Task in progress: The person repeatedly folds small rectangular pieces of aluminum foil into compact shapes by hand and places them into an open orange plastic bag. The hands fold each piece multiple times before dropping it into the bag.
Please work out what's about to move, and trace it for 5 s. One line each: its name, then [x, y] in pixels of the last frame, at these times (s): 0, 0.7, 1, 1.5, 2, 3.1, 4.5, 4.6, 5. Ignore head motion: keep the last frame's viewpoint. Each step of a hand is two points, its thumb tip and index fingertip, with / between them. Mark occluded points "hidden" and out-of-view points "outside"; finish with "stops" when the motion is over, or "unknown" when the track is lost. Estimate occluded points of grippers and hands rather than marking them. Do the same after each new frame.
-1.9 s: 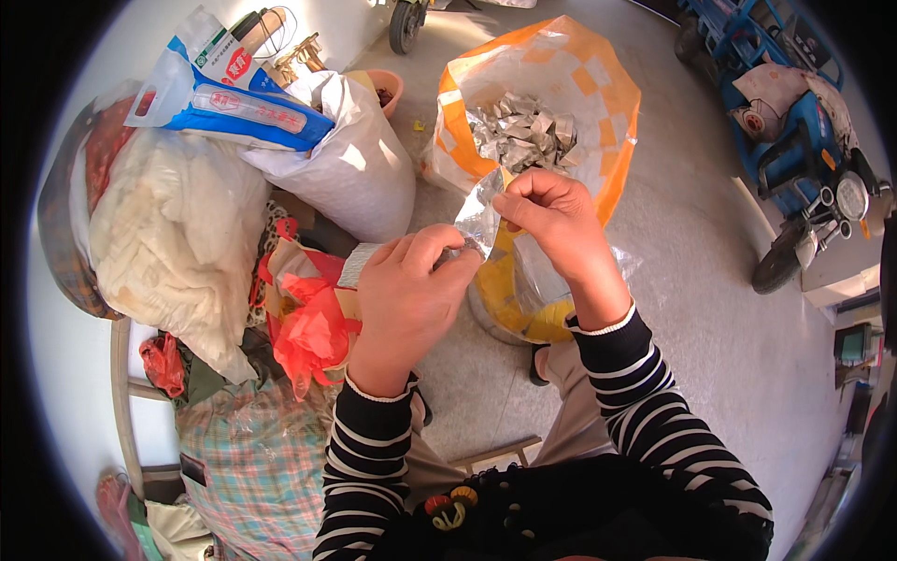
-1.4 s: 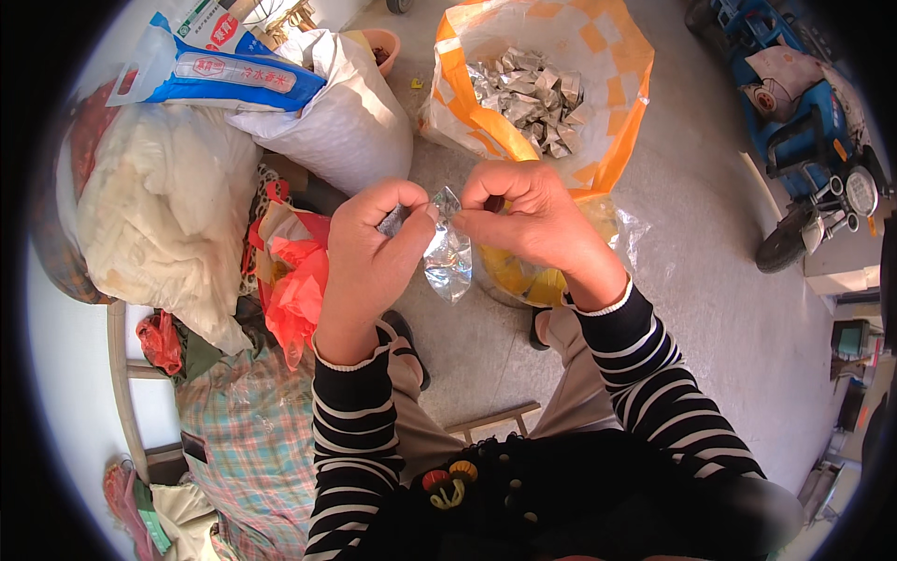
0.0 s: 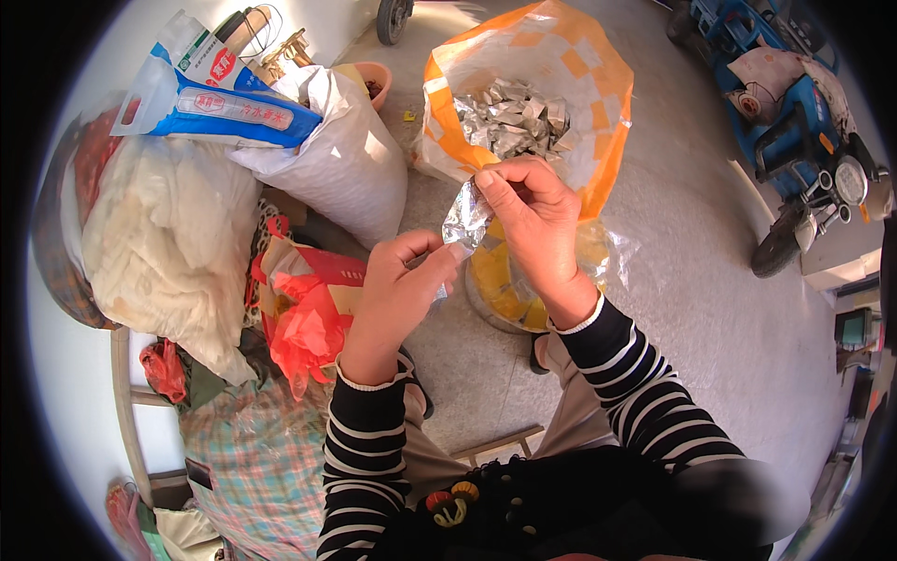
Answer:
stack of silver foil sheets: [437, 288] [411, 283] [402, 272] [406, 275] [406, 282] [395, 306] [396, 309] [397, 309] [396, 288]
silver foil piece: [467, 217] [443, 224] [567, 103] hidden hidden hidden hidden hidden hidden
silver foil piece: hidden hidden hidden hidden [422, 225] [446, 281] [432, 247] [432, 245] [522, 97]
left hand: [457, 252]/[455, 265] [420, 243]/[423, 257] [402, 236]/[403, 210] [381, 229]/[383, 201] [412, 239]/[418, 230] [412, 264]/[422, 252] [374, 247]/[387, 263] [373, 248]/[388, 260] [374, 232]/[378, 205]
right hand: [486, 181]/[483, 181] [481, 202]/[484, 196] [587, 116]/[613, 106] [444, 267]/[438, 251] [464, 239]/[467, 229] [462, 281]/[452, 272] [482, 239]/[476, 249] [487, 229]/[480, 242] [527, 158]/[552, 144]

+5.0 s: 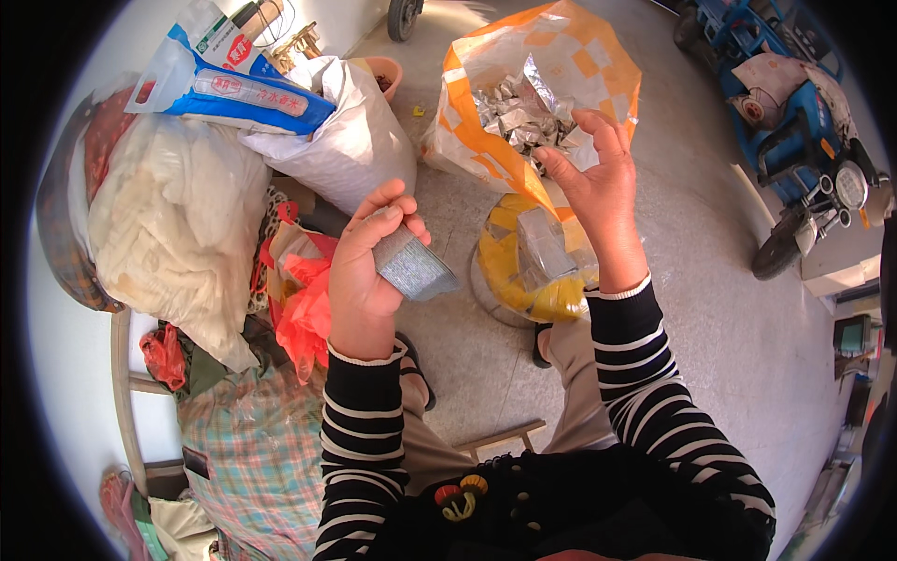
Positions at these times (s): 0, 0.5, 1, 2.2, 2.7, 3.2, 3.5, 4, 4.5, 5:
stack of silver foil sheets: [412, 265] [416, 267] [414, 266] [415, 279] [408, 282] [400, 294] [389, 280] [409, 285] [414, 282] [410, 269]
silver foil piece: hidden hidden [440, 251] [456, 245] [454, 248] [455, 284] [456, 286] [443, 224] [445, 221] [500, 134]
left hand: [393, 210]/[398, 184] [393, 212]/[395, 186] [392, 213]/[395, 189] [439, 241]/[435, 243] [427, 239]/[439, 229] [404, 272]/[414, 251] [404, 280]/[416, 264] [384, 224]/[395, 241] [395, 221]/[405, 238] [388, 211]/[398, 190]
right hand: [543, 144]/[567, 132] [452, 262]/[449, 248] [458, 257]/[456, 249] [475, 221]/[465, 232] [473, 258]/[466, 248] [481, 267]/[461, 266] [482, 262]/[461, 267] [497, 217]/[481, 221] [493, 213]/[487, 219] [517, 192]/[530, 168]

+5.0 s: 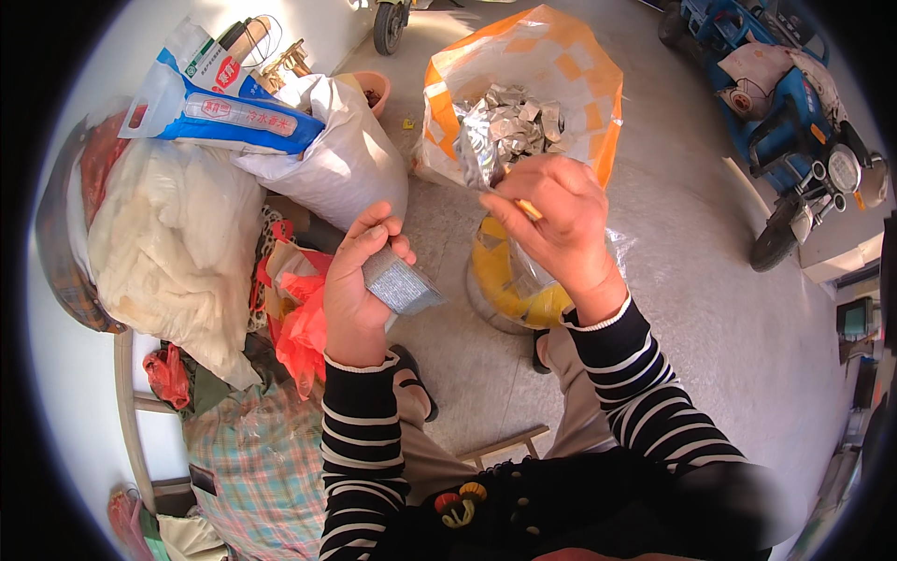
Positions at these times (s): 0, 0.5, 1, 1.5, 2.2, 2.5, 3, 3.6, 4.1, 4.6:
stack of silver foil sheets: [399, 283] [412, 279] [395, 281] [408, 287] [401, 302] [384, 299] [397, 297] [400, 297] [399, 288] [410, 281]
silver foil piece: hidden hidden [428, 204] [443, 247] [455, 287] [449, 309] [426, 241] [427, 242] [434, 199] hidden
left hand: [375, 228]/[384, 207] [387, 228]/[388, 204] [390, 223]/[394, 224] [422, 244]/[422, 239] [406, 260]/[421, 252] [399, 307]/[410, 290] [381, 248]/[394, 246] [379, 244]/[399, 243] [395, 238]/[402, 241] [393, 234]/[394, 217]
right hand: [499, 203]/[510, 178] [441, 274]/[434, 257] [458, 221]/[460, 218] [457, 226]/[449, 233] [465, 284]/[451, 276] [460, 287]/[446, 289] [476, 233]/[477, 249] [466, 235]/[466, 242] [456, 249]/[465, 244] [480, 192]/[496, 158]

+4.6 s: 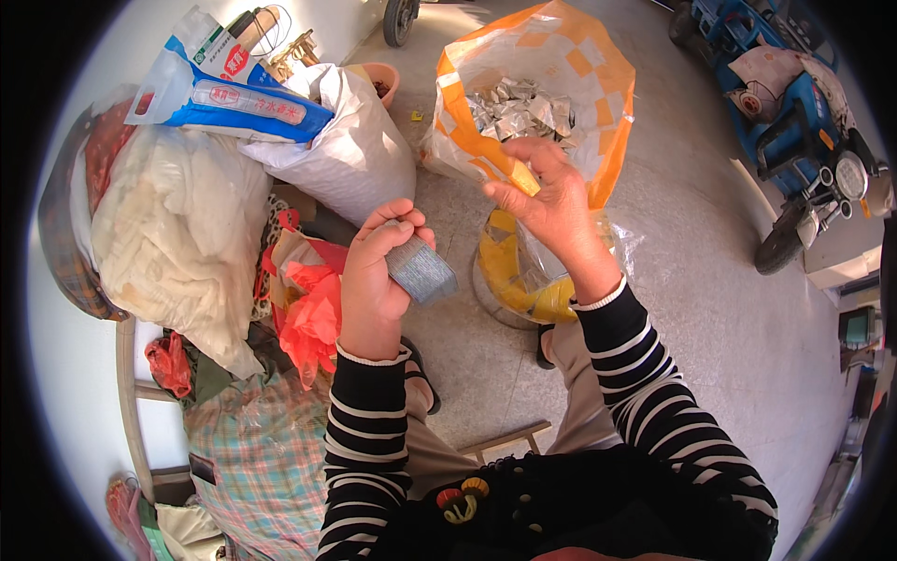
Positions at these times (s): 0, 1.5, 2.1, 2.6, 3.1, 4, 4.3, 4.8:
stack of silver foil sheets: [419, 271] [415, 281] [401, 295] [401, 290] [412, 288] [418, 271] [396, 274] [414, 283]
silver foil piece: hidden [452, 248] [451, 277] [428, 241] [437, 229] hidden hidden hidden
silver foil piece: hidden hidden hidden hidden hidden [440, 253] [440, 195] [445, 242]
left hand: [403, 223]/[404, 207] [430, 240]/[430, 234] [405, 249]/[425, 235] [372, 237]/[386, 240] [384, 231]/[403, 240] [392, 223]/[394, 197] [392, 219]/[398, 209] [424, 236]/[423, 229]
right hand: [492, 183]/[508, 150] [462, 222]/[452, 231] [464, 263]/[449, 263] [483, 227]/[470, 237] [481, 208]/[477, 228] [451, 254]/[447, 250] [470, 218]/[470, 214] [461, 224]/[455, 228]

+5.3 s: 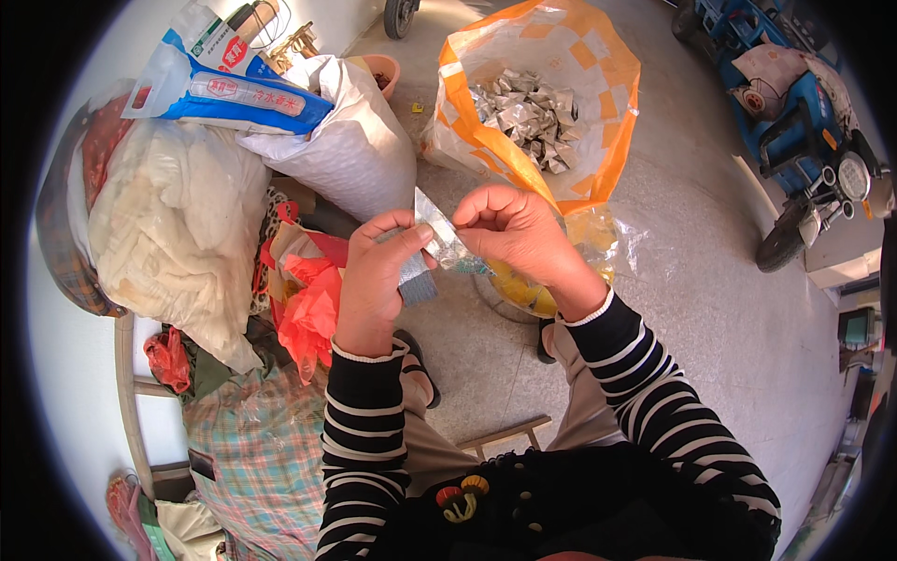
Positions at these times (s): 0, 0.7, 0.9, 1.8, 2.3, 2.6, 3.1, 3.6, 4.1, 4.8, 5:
stack of silver foil sheets: [415, 278] [399, 290] [404, 288] [407, 279] [401, 270] [409, 264] [410, 265] [411, 273] [409, 280] [405, 286] [402, 294]
silver foil piece: [442, 236] [428, 244] [428, 237] [443, 221] [468, 157] hidden hidden hidden hidden hidden hidden
silver foil piece: hidden hidden hidden hidden hidden hidden [427, 245] [419, 217] [442, 237] [451, 261] [452, 273]
left hand: [425, 229]/[428, 223] [368, 252]/[383, 242] [374, 242]/[387, 243] [388, 221]/[402, 233] [382, 217]/[388, 198] [385, 217]/[385, 196] [385, 221]/[384, 198] [414, 219]/[418, 218] [422, 233]/[427, 228] [413, 233]/[429, 224] [395, 242]/[415, 236]
right hand: [462, 232]/[455, 230] [501, 223]/[469, 233] [483, 228]/[471, 237] [483, 220]/[477, 230] [493, 199]/[507, 186] [462, 233]/[462, 208] [446, 241]/[444, 239] [451, 242]/[449, 231] [463, 218]/[451, 229] [460, 250]/[450, 248] [469, 248]/[450, 253]

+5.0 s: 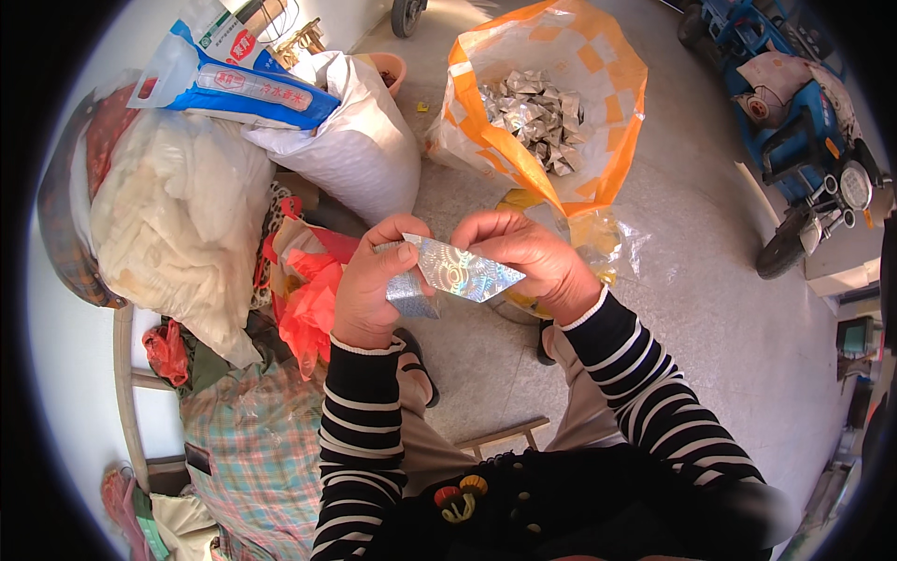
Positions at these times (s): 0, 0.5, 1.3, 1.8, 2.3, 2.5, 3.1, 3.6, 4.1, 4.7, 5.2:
stack of silver foil sheets: [408, 290] [410, 285] [415, 269] [414, 269] [409, 279] [411, 282] [408, 285] [404, 291] [416, 287] [409, 284] [416, 276]
silver foil piece: [458, 271] [430, 231] [526, 104] hidden hidden hidden hidden hidden hidden hidden hidden
silver foil piece: hidden hidden hidden [433, 250] [422, 220] [442, 235] [450, 249] [433, 246] [436, 227] [434, 231] [525, 89]
left hand: [402, 238]/[422, 232] [372, 226]/[387, 240] [389, 219]/[391, 197] [391, 222]/[390, 198] [417, 224]/[419, 222] [426, 234]/[425, 228] [420, 236]/[433, 228] [376, 247]/[395, 244] [384, 229]/[399, 250] [385, 222]/[406, 225] [397, 226]/[400, 204]
right hand: [476, 246]/[456, 251] [482, 227]/[469, 227] [527, 156]/[544, 133] [449, 246]/[447, 243] [451, 236]/[458, 229] [460, 220]/[454, 225] [469, 253]/[458, 247] [495, 228]/[462, 233] [481, 224]/[475, 231] [466, 242]/[474, 243] [519, 160]/[535, 139]

